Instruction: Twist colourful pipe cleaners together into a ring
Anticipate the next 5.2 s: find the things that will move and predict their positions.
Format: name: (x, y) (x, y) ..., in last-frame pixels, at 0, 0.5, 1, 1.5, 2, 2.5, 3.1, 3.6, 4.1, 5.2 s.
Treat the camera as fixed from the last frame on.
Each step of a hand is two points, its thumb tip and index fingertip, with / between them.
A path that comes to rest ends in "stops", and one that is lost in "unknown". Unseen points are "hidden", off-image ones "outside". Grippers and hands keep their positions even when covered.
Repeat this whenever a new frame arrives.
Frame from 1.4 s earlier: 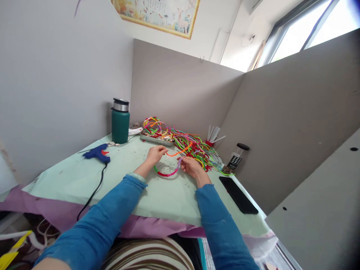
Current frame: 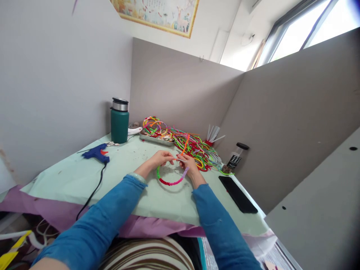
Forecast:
orange pipe cleaner: (184, 149) (185, 150) (186, 150) (185, 153) (182, 157) (182, 161) (183, 161) (180, 165) (178, 163) (182, 163)
left hand: (175, 158)/(173, 160) (173, 156)/(172, 158) (176, 160)/(173, 164) (176, 162)/(172, 164) (174, 156)/(169, 160) (172, 155)/(168, 160) (171, 158)/(169, 159) (169, 157)/(167, 159) (167, 154)/(168, 154) (172, 157)/(172, 158)
right hand: (178, 156)/(177, 156) (180, 155)/(178, 155) (180, 156)/(178, 156) (178, 157)/(175, 156) (175, 163)/(171, 163) (175, 164)/(171, 157) (177, 164)/(173, 157) (177, 164)/(173, 155) (176, 162)/(174, 154) (180, 158)/(177, 155)

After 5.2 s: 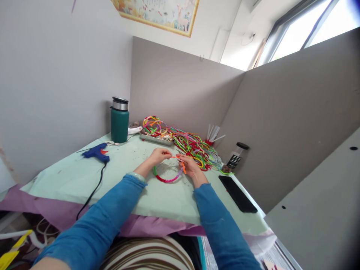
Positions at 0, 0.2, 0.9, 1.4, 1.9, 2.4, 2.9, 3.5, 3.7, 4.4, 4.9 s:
multicoloured pipe cleaner ring: (167, 181) (167, 182) (169, 185) (167, 192) (166, 190) (166, 184) (166, 184) (165, 186) (166, 186) (166, 185) (166, 183)
orange pipe cleaner: (182, 163) (180, 161) (179, 157) (178, 157) (178, 156) (175, 155) (173, 159) (166, 162) (168, 165) (173, 166) (179, 160)
left hand: (172, 156)/(172, 157) (173, 159)/(173, 159) (173, 157)/(173, 160) (177, 166)/(169, 169) (176, 164)/(172, 165) (172, 159)/(171, 161) (171, 156)/(167, 161) (172, 154)/(166, 163) (173, 160)/(166, 163) (169, 162)/(168, 163) (174, 156)/(172, 159)
right hand: (180, 158)/(177, 155) (178, 159)/(177, 156) (181, 157)/(179, 155) (180, 158)/(179, 154) (181, 156)/(179, 153) (179, 156)/(177, 156) (175, 158)/(174, 161) (170, 167)/(168, 168) (170, 167)/(168, 167) (176, 158)/(174, 159) (190, 149)/(182, 153)

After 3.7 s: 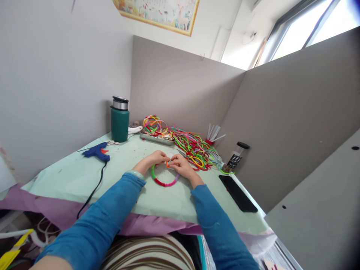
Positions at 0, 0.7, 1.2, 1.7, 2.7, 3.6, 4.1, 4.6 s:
orange pipe cleaner: (168, 164) (173, 166) (179, 160) (178, 166) (178, 165) (175, 162) (173, 162) (176, 168)
left hand: (173, 160)/(166, 162) (169, 161)/(167, 162) (173, 156)/(172, 158) (173, 157)/(173, 160) (174, 163)/(169, 165) (174, 162)/(169, 164) stops
right hand: (170, 166)/(168, 166) (176, 157)/(174, 158) (190, 148)/(182, 153) (173, 161)/(173, 163) (174, 159)/(174, 161) (174, 159)/(173, 161) (171, 162)/(171, 163) (178, 156)/(176, 162)

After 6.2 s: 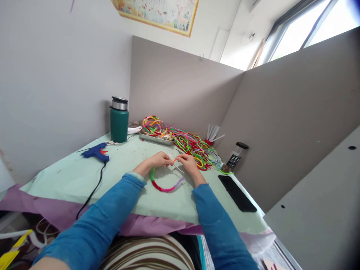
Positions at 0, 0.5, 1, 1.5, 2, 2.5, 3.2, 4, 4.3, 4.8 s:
multicoloured pipe cleaner ring: (165, 191) (166, 188) (165, 185) (165, 185) (164, 184) (166, 182) (167, 182) (167, 179) (167, 180) (166, 184)
orange pipe cleaner: (175, 160) (173, 160) (169, 161) (170, 164) (172, 166) (171, 164) (172, 160) (174, 159) (176, 158) (178, 155)
left hand: (175, 163)/(170, 167) (174, 163)/(170, 165) (174, 158)/(166, 162) (170, 163)/(168, 165) (169, 161)/(167, 163) (168, 159)/(168, 160) (170, 157)/(170, 159) (169, 154)/(170, 156) (172, 154)/(171, 158) (173, 158)/(172, 162)
right hand: (177, 158)/(177, 160) (176, 157)/(175, 158) (171, 164)/(170, 165) (170, 166)/(169, 166) (173, 160)/(173, 162) (174, 162)/(173, 164) (174, 161)/(173, 161) (178, 156)/(173, 159) (182, 153)/(175, 156) (178, 157)/(177, 156)

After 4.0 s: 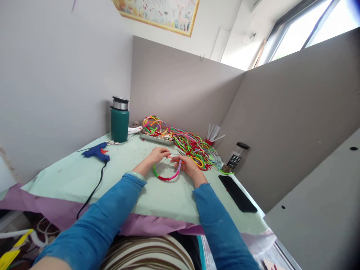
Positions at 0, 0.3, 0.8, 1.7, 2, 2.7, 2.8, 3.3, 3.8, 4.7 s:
multicoloured pipe cleaner ring: (167, 179) (167, 180) (166, 184) (167, 187) (167, 187) (166, 185) stops
orange pipe cleaner: (174, 159) (177, 158) (178, 155) (178, 154) (179, 154) (177, 156) (177, 156) (174, 158) (174, 160) (175, 166)
left hand: (170, 154)/(170, 156) (172, 154)/(171, 158) (173, 158)/(172, 162) (174, 162)/(169, 166) (175, 162)/(169, 165) (173, 162)/(169, 164) (171, 162)/(168, 164) (172, 160)/(167, 163) (170, 159)/(167, 162) (173, 160)/(169, 161)
right hand: (179, 156)/(173, 159) (182, 153)/(175, 156) (179, 157)/(177, 156) (177, 155)/(175, 156) (178, 154)/(176, 154) (175, 159)/(173, 159) (174, 160)/(172, 161) (172, 162)/(170, 162) (171, 164)/(170, 158) (176, 157)/(172, 159)

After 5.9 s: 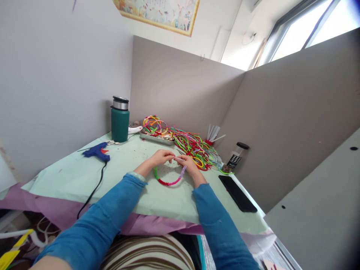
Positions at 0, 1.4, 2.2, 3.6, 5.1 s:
left hand: (175, 157)/(175, 159) (174, 162)/(171, 165) (173, 158)/(169, 162) (174, 158)/(171, 159) (175, 161)/(171, 163)

